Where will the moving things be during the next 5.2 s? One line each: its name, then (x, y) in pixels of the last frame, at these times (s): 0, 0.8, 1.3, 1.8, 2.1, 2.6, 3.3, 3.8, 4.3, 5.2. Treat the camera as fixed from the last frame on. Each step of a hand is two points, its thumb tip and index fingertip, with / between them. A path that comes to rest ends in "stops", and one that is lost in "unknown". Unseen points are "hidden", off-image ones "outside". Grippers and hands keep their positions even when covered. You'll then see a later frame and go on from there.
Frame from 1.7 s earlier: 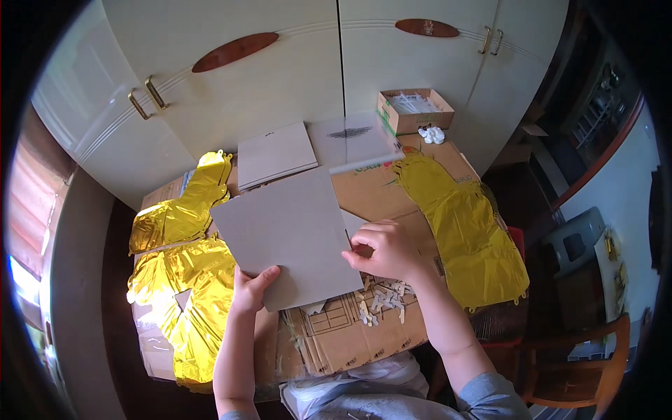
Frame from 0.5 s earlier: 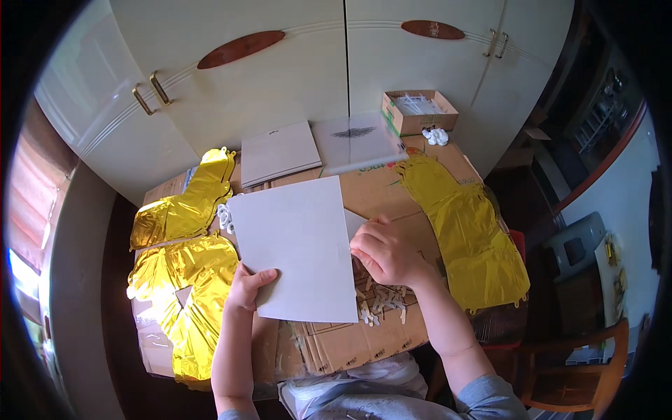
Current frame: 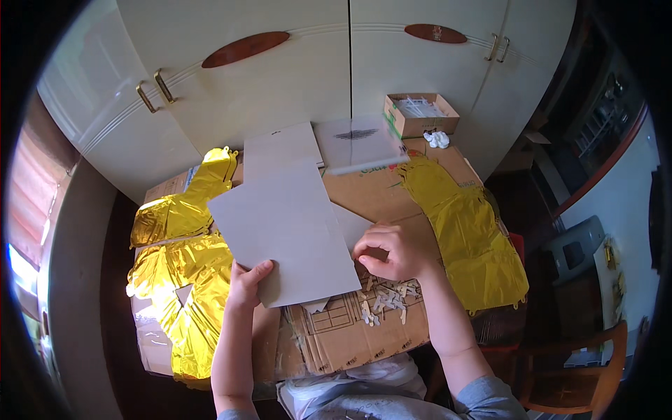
grey cardboard sheet: (287, 235) (283, 228) (288, 232) (296, 234) (287, 231) (278, 224) (288, 235) (298, 246) (301, 245) (305, 251)
left hand: (270, 261)/(266, 244) (276, 263)/(271, 253) (273, 257)/(269, 242) (276, 257)/(276, 242) (269, 256)/(266, 239) (268, 259)/(264, 245) (269, 256)/(268, 246) (281, 271)/(279, 261) (287, 272)/(285, 262) (292, 278)/(289, 259)
right hand: (363, 259)/(365, 257) (359, 242)/(364, 240) (358, 241)/(361, 240) (359, 260)/(364, 259) (359, 258)/(364, 260) (356, 247)/(356, 246) (359, 246)/(363, 248) (353, 240)/(351, 231) (353, 239)/(350, 231) (368, 258)/(354, 258)

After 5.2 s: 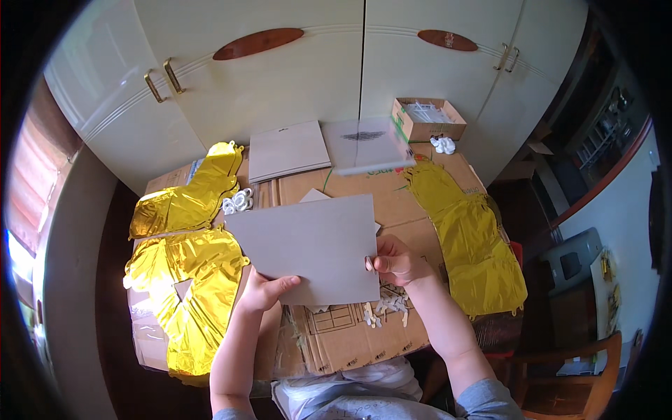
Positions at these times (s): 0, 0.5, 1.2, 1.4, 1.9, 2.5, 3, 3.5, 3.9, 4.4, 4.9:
grey cardboard sheet: (310, 250) (303, 237) (301, 232) (301, 232) (298, 232) (305, 238) (307, 236) (313, 243) (316, 244) (304, 239) (313, 250)
left hand: (296, 277)/(292, 258) (297, 270)/(289, 251) (295, 268)/(288, 251) (298, 267)/(291, 252) (291, 263)/(286, 250) (296, 271)/(289, 252) (298, 273)/(294, 260) (299, 273)/(296, 264) (302, 275)/(300, 266) (291, 271)/(287, 252) (296, 281)/(292, 251)
right hand: (374, 259)/(360, 259) (357, 243)/(363, 236) (363, 232)/(359, 227) (364, 232)/(369, 231) (365, 234)/(367, 232) (366, 234)/(361, 235) (365, 240)/(373, 242) (365, 239)/(375, 240) (368, 237)/(379, 239) (375, 238)/(361, 229) (381, 263)/(360, 256)

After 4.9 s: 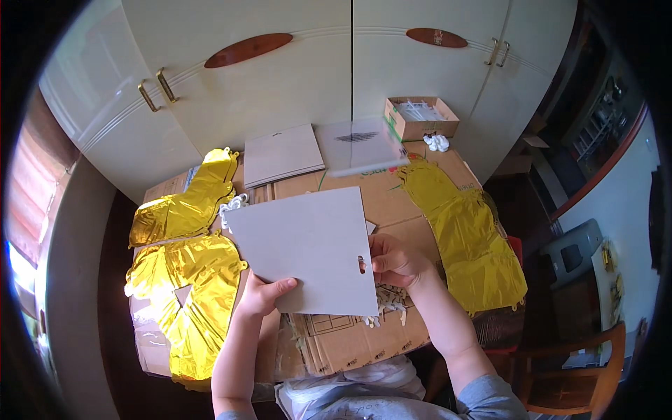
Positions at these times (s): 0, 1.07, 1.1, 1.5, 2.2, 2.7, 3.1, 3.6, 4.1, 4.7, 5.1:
grey cardboard sheet: (309, 251) (261, 215) (257, 213) (275, 154) (284, 151) stops
grey cardboard sheet: (328, 256) (328, 256) (328, 256) (328, 256) (328, 256) (328, 256) (324, 256) (323, 252) (345, 231) (307, 245) (305, 251)
left hand: (294, 283)/(289, 253) (255, 253)/(256, 240) (247, 249)/(252, 239) (271, 164)/(279, 163) (287, 157)/(301, 177) (284, 165)/(291, 176) (296, 213)/(281, 211) (297, 211)/(284, 210) (274, 197)/(265, 187) (277, 260)/(275, 247) (277, 268)/(276, 255)
right hand: (376, 262)/(356, 256) (366, 259)/(365, 257) (363, 254)/(363, 253) (353, 240)/(353, 240) (348, 247)/(352, 248) (349, 243)/(352, 240) (355, 255)/(361, 218) unknown

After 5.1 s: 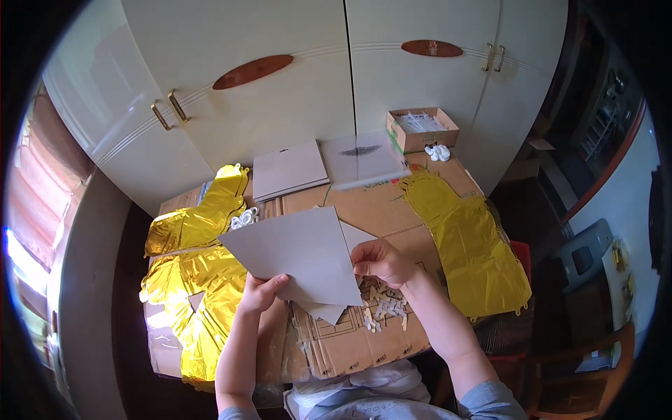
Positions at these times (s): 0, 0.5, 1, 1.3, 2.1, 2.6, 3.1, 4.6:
grey cardboard sheet: (299, 255) (310, 249) (302, 250) (312, 265) (300, 249) (314, 264) (307, 258) (285, 240)
left hand: (283, 276)/(282, 264) (293, 275)/(293, 267) (288, 278)/(287, 265) (297, 285)/(297, 263) (288, 276)/(287, 264) (297, 286)/(297, 264) (292, 282)/(292, 263) (278, 268)/(275, 257)
right hand: (355, 266)/(351, 264) (359, 240)/(362, 239) (356, 259)/(356, 262) (360, 280)/(357, 280) (352, 254)/(355, 256) (349, 274)/(345, 276) (363, 269)/(360, 269) (359, 260)/(361, 260)

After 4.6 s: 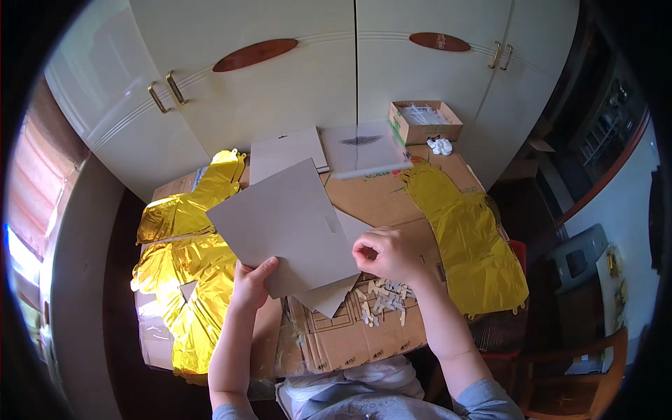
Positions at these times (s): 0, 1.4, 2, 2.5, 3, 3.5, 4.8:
grey cardboard sheet: (285, 229) (294, 239) (294, 237) (288, 234) (304, 244) (312, 254) (309, 246)
left hand: (274, 259)/(272, 246) (276, 261)/(277, 248) (275, 261)/(275, 247) (275, 262)/(274, 250) (287, 270)/(286, 260) (295, 278)/(296, 269) (294, 276)/(292, 255)
right hand: (359, 253)/(362, 253) (357, 260)/(363, 264) (358, 260)/(362, 262) (356, 242)/(358, 236) (353, 243)/(354, 235) (358, 239)/(364, 234) (364, 249)/(357, 251)

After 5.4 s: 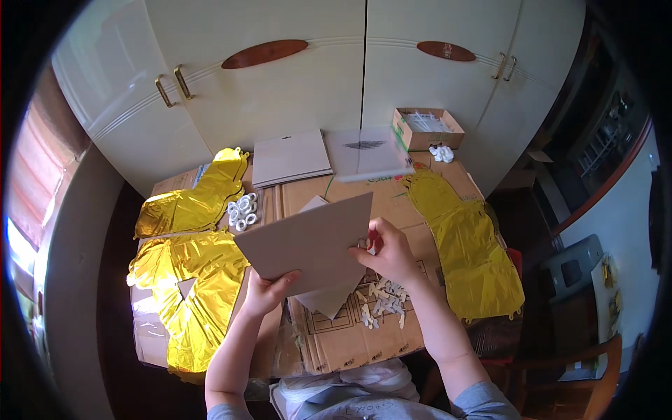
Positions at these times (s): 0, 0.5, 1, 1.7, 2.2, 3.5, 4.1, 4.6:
grey cardboard sheet: (313, 244) (299, 233) (299, 230) (281, 176) (290, 146) (297, 154) stops
grey cardboard sheet: (328, 297) (328, 297) (328, 297) (328, 297) (328, 297) (333, 221) (312, 241) (312, 248)
left hand: (296, 275)/(296, 263) (290, 264)/(291, 256) (291, 263)/(291, 257) (264, 188)/(272, 185) (286, 146)/(307, 158) (269, 231)/(258, 222) (287, 261)/(285, 250) (288, 267)/(288, 253)
right hand: (355, 249)/(367, 238) (372, 235)/(368, 232) (353, 250)/(358, 248) (365, 228)/(370, 222) (363, 234)/(366, 228) (370, 235)/(387, 193) (347, 247)/(340, 232) (366, 264)/(365, 259)

